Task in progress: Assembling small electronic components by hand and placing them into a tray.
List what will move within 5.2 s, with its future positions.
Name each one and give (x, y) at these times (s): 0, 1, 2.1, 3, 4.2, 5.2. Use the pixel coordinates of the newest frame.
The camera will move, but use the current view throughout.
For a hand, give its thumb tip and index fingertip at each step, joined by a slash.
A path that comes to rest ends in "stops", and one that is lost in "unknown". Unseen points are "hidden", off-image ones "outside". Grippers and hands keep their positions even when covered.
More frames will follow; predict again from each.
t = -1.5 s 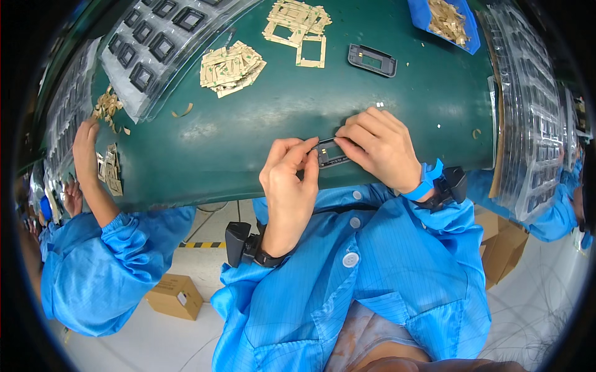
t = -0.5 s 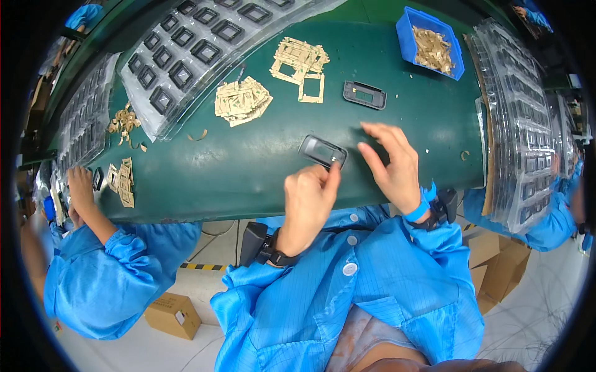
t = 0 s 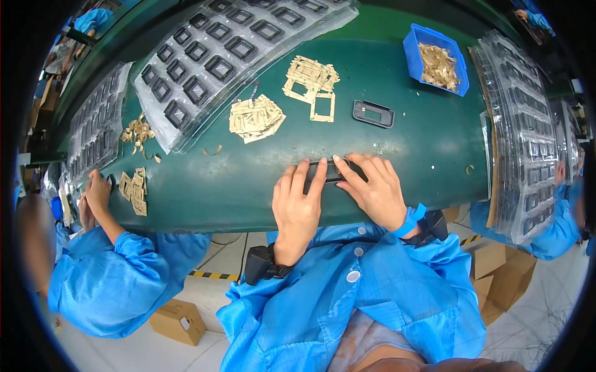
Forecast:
black plastic housing with window: (328, 172) (347, 184) (353, 182) (349, 192) (350, 195) (347, 184)
left hand: (317, 182)/(324, 161) (347, 205)/(340, 186) (351, 206)/(341, 184) (343, 193)/(340, 179) (343, 204)/(337, 184) (339, 203)/(332, 171)
right hand: (343, 187)/(337, 158) (361, 180)/(361, 171) (352, 203)/(353, 198) (354, 188)/(356, 176) (364, 185)/(363, 177) (375, 175)/(364, 165)

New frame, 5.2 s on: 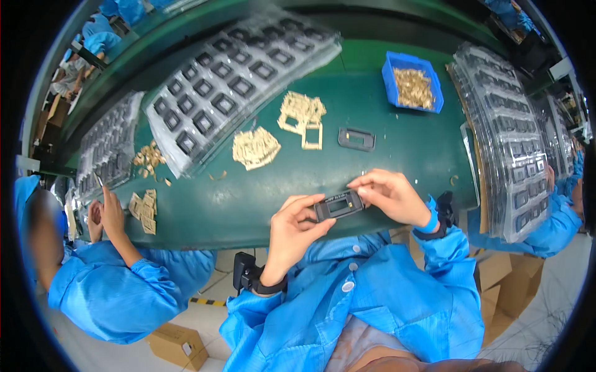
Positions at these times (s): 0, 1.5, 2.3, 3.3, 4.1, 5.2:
black plastic housing with window: (339, 205) (343, 189) (331, 200) (327, 205) hidden hidden
black plastic housing with window: (357, 139) (357, 139) (357, 141) (355, 132) (350, 118) (272, 18)
left hand: (332, 221)/(325, 192) (333, 211)/(322, 175) (339, 171)/(343, 153) (322, 199)/(326, 192) (262, 20)/(266, 20) (252, 36)/(256, 33)
right hand: (363, 193)/(353, 186) (367, 190)/(355, 169) (361, 158)/(361, 150) (349, 150)/(357, 144) (356, 131)/(363, 116) (272, 25)/(276, 24)

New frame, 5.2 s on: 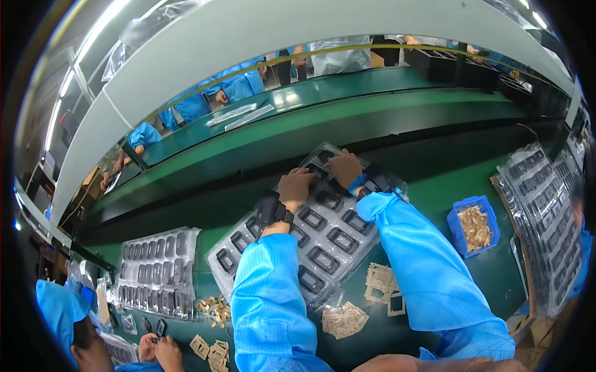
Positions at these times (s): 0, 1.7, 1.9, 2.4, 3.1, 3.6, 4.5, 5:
clear plastic tray of black housings: (549, 219) (558, 225) (559, 226) (563, 224) (563, 214) (566, 209) (503, 146) (265, 191)
black plastic housing with window: hidden (526, 182) (526, 182) (532, 184) (538, 179) hidden hidden hidden
left hand: (311, 180)/(313, 175) (532, 207)/(518, 203) (535, 217)/(521, 212) (540, 219)/(521, 218) (530, 175)/(525, 182) (524, 141)/(524, 150) (306, 105)/(312, 105) (141, 260)/(142, 247)
right hand: (328, 165)/(332, 163) (565, 295)/(563, 290) (567, 291)/(564, 289) unknown

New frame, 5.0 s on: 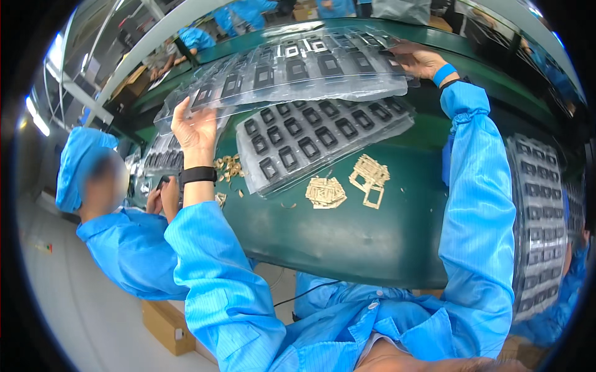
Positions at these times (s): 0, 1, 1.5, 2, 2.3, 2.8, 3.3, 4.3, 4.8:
clear plastic tray of black housings: (291, 63) (313, 121) stops
black plastic housing with window: hidden (255, 168) (255, 168) (259, 165) (255, 186) (337, 229) (355, 242) (371, 254) (370, 247)
black plastic housing with window: hidden (277, 158) (277, 158) (284, 154) (289, 150) (385, 230) (398, 226) (374, 221) (374, 221)
left hand: (186, 99)/(189, 93) (270, 198)/(277, 191) (266, 172)/(260, 168) (277, 177)/(264, 166) (266, 188)/(266, 183) (330, 229)/(341, 225) (344, 238)/(350, 235) (365, 269)/(362, 265) (365, 238)/(367, 227)
right hand: (391, 45)/(389, 44) (385, 91)/(382, 79) (329, 126)/(323, 115) (292, 175)/(293, 154) (296, 168)/(298, 152) (390, 228)/(388, 233) (405, 226)/(404, 232) (373, 252)/(366, 235) (384, 221)/(385, 216)

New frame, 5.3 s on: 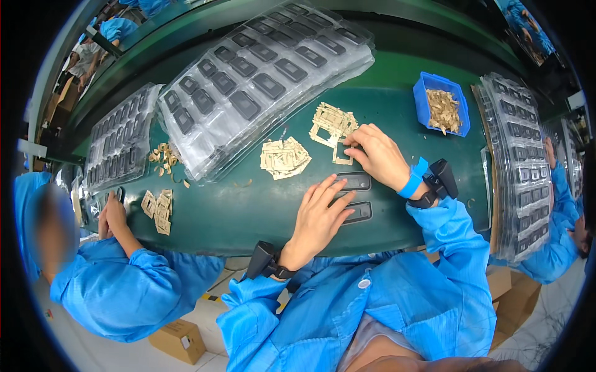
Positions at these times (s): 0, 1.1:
tan adhesive frame sheet: (339, 130) (333, 113)
left hand: (350, 212)/(352, 193) (339, 170)/(337, 148)
right hand: (350, 151)/(351, 143) (341, 119)/(344, 116)

